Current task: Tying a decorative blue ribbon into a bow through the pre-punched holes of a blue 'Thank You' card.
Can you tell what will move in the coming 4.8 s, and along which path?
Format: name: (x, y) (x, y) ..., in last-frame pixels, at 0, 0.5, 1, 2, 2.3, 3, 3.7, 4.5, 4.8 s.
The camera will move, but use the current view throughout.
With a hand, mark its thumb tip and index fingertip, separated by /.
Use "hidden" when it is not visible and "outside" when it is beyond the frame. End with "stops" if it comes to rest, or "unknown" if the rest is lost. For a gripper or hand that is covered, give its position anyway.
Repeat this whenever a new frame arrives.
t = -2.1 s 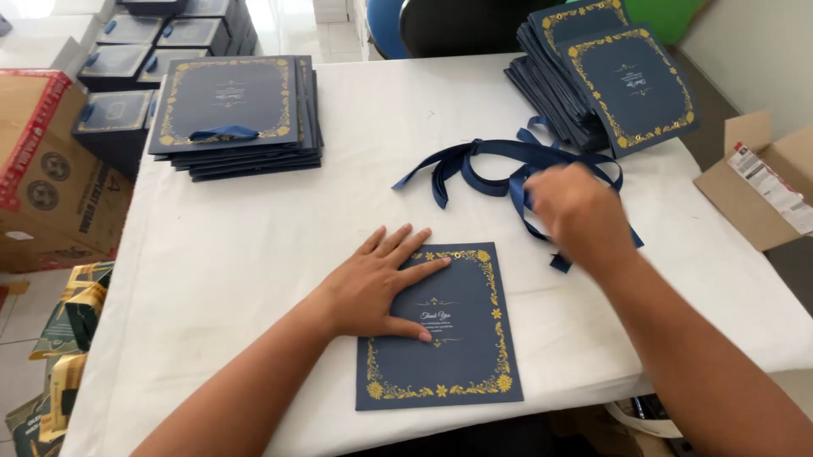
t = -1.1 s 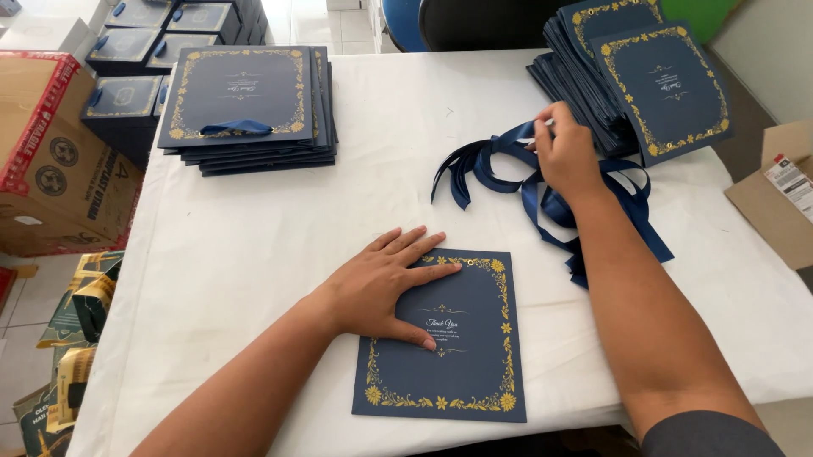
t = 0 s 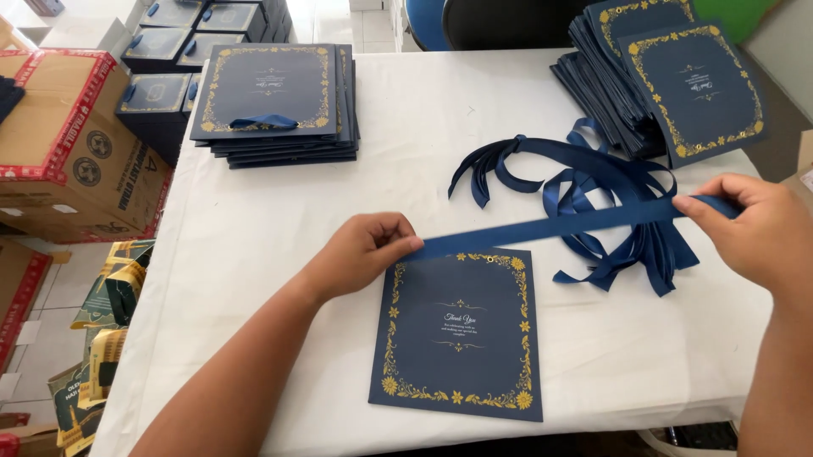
left hand: (422, 240)/(411, 257) (449, 258)/(430, 232) (450, 259)/(452, 226) (446, 253)/(448, 227) (444, 241)/(447, 237) (445, 241)/(448, 232) (446, 247)/(449, 241) (434, 252)/(447, 254) (444, 254)/(447, 243)
right hand: (679, 199)/(693, 216) (432, 267)/(422, 215) (450, 268)/(446, 241) (462, 243)/(462, 234) (451, 251)/(450, 233) (458, 240)/(455, 245) (459, 240)/(453, 244) (455, 247)/(449, 251) (455, 243)/(456, 248)

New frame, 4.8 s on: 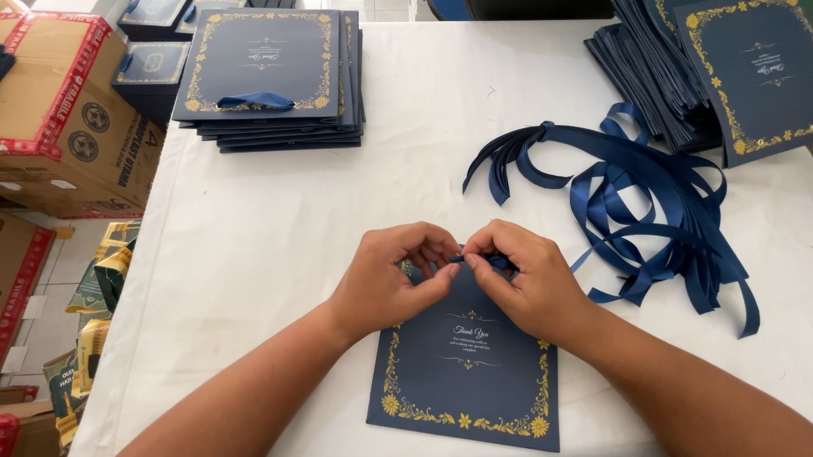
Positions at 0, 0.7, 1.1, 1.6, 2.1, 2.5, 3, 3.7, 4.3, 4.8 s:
blue Thank You card with gold border: (467, 343) (467, 343) (469, 342) (455, 351) (439, 343) (436, 353) (442, 357) (445, 380) (446, 370) (440, 361)
blue satin ribbon strip: (593, 248) (581, 234) (585, 231) (589, 240) (577, 260) (571, 261) (572, 263) (561, 257) (557, 265) (462, 262)
left hand: (453, 268)/(458, 254) (459, 265)/(460, 277) (461, 279)/(462, 228) (460, 287)/(453, 252) (416, 278)/(406, 257) (423, 276)/(432, 269) (430, 284)/(447, 274) (431, 277)/(437, 281) (417, 239)/(426, 236) (424, 247)/(433, 204)
right hand: (467, 253)/(467, 259) (465, 267)/(462, 266) (477, 250)/(477, 244) (484, 241)/(478, 237) (463, 265)/(469, 267) (456, 260)/(469, 264) (455, 261)/(465, 268) (457, 283)/(466, 287) (448, 288)/(459, 276) (481, 253)/(455, 244)

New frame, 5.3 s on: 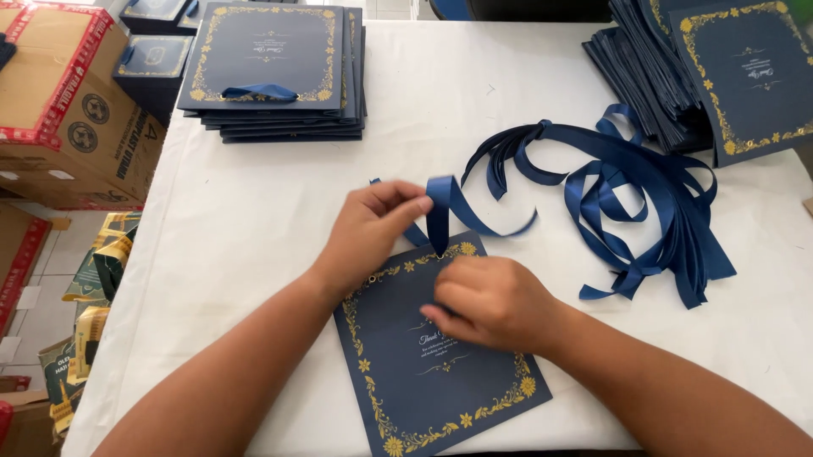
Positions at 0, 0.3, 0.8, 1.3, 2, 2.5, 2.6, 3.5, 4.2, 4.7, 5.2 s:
blue Thank You card with gold border: (438, 341) (435, 343) (443, 343) (464, 342) stops
blue satin ribbon strip: (441, 203) (439, 195) (394, 203) (439, 210) (470, 244) (489, 239) (484, 237) (486, 225) (484, 234) (487, 224) (485, 226)
left hand: (429, 200)/(433, 201) (388, 181)/(404, 162) (311, 130)/(329, 100) (469, 310)/(490, 209) (456, 240)/(457, 228) (463, 242)/(474, 224) (456, 237)/(466, 220) (453, 237)/(456, 231) (444, 242)/(447, 234) (443, 250)/(459, 245) (453, 245)/(457, 223)
right hand: (426, 308)/(439, 302) (430, 257)/(466, 256) (437, 259)/(438, 234) (489, 248)/(471, 203) (489, 228)/(480, 210) (473, 240)/(470, 208) (470, 240)/(467, 215) (468, 235)/(463, 234) (471, 240)/(462, 229) (469, 229)/(460, 236) (471, 233)/(468, 241)

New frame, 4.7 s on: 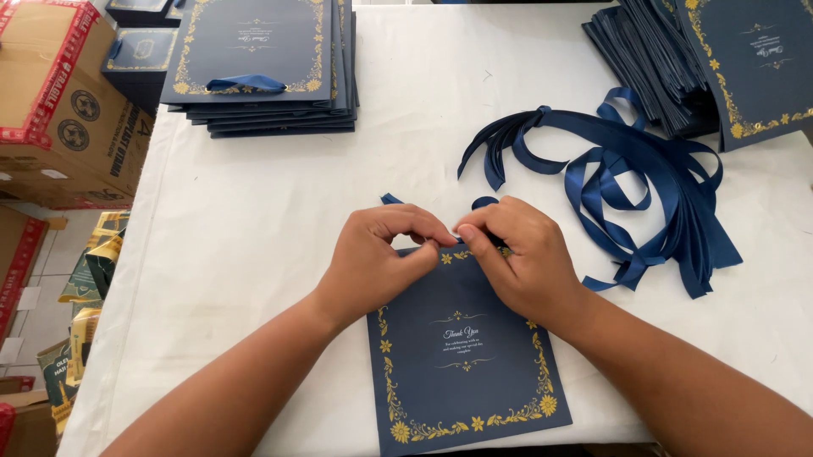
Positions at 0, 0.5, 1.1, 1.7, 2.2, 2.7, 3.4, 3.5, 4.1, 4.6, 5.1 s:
blue Thank You card with gold border: (462, 339) (462, 339) (462, 339) (462, 339) (463, 348) (488, 306) (503, 305) (503, 305) (497, 302) (500, 305) (503, 307)
blue satin ribbon strip: (483, 216) (480, 218) (482, 208) (483, 206) (475, 209) (501, 192) (534, 192) stops
left hand: (438, 244)/(453, 238) (448, 239)/(451, 216) (439, 232)/(443, 241) (438, 222)/(442, 237) (400, 269)/(398, 257) (429, 258)/(419, 250) (437, 256)/(441, 261) (437, 257)/(440, 261) (430, 251)/(434, 255) (436, 257)/(439, 259) (435, 258)/(440, 260)
right hand: (464, 222)/(455, 229) (466, 226)/(463, 234) (458, 233)/(451, 226) (463, 235)/(461, 232) (470, 228)/(471, 232) (466, 252)/(473, 255) (458, 258)/(466, 268) (456, 260)/(465, 270) (449, 260)/(454, 261) (449, 260)/(460, 268) (451, 262)/(463, 271)

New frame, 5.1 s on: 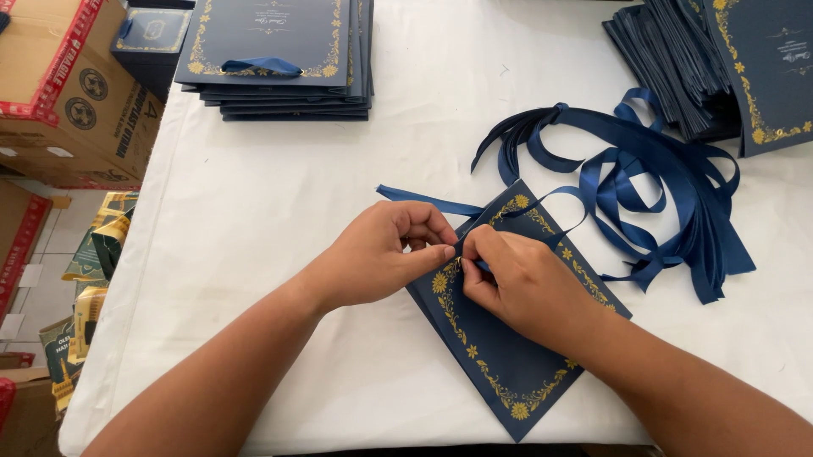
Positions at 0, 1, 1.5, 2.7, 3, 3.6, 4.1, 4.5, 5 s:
blue Thank You card with gold border: (516, 305) (515, 306) (507, 300) (469, 352) (462, 353) (454, 357) stops
blue satin ribbon strip: (551, 192) (554, 196) (563, 205) (463, 304) (462, 304) (449, 277) (439, 280) (447, 278) (447, 274)
left hand: (448, 252)/(453, 255) (450, 254)/(454, 255) (451, 257)/(458, 248) (420, 226)/(403, 241) (418, 219)/(406, 230) (412, 203)/(397, 207) (407, 206)/(397, 214) (406, 205)/(396, 215) (407, 199)/(399, 208)
right hand: (463, 258)/(475, 267) (464, 262)/(472, 267) (463, 267)/(472, 264) (479, 248)/(485, 250) (481, 232)/(492, 237) (476, 217)/(495, 212) (477, 281)/(477, 281) (498, 193)/(501, 209) (472, 222)/(479, 220)

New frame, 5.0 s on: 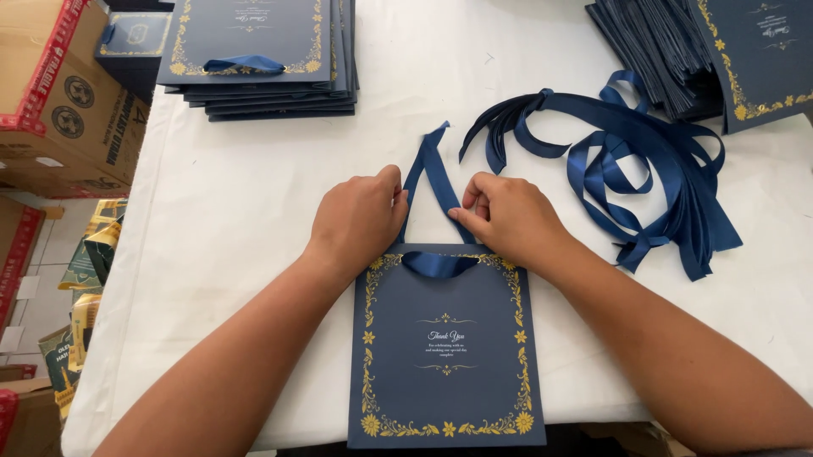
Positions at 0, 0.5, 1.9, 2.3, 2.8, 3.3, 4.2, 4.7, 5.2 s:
blue Thank You card with gold border: (445, 343) (454, 336) (453, 334) (453, 334) (453, 334) (453, 334) (439, 328) (422, 308) (421, 295)
blue satin ribbon strip: (438, 264) (435, 254) (439, 198) (441, 196) (437, 201) (434, 219) (418, 204) (418, 182) (414, 171)
left hand: (396, 192)/(388, 202) (389, 188)/(384, 191) (431, 160)/(433, 152) (426, 156)/(434, 146) (431, 170)/(441, 149) (447, 211)/(450, 189) (408, 123)/(404, 137) (377, 107)/(380, 122) (372, 106)/(368, 125)
right hand: (461, 211)/(469, 209) (469, 185)/(475, 191) (438, 156)/(449, 164) (427, 154)/(439, 157) (429, 170)/(439, 168) (420, 207)/(436, 199) (417, 207)/(414, 192) (416, 187)/(423, 181) (425, 174)/(417, 198)

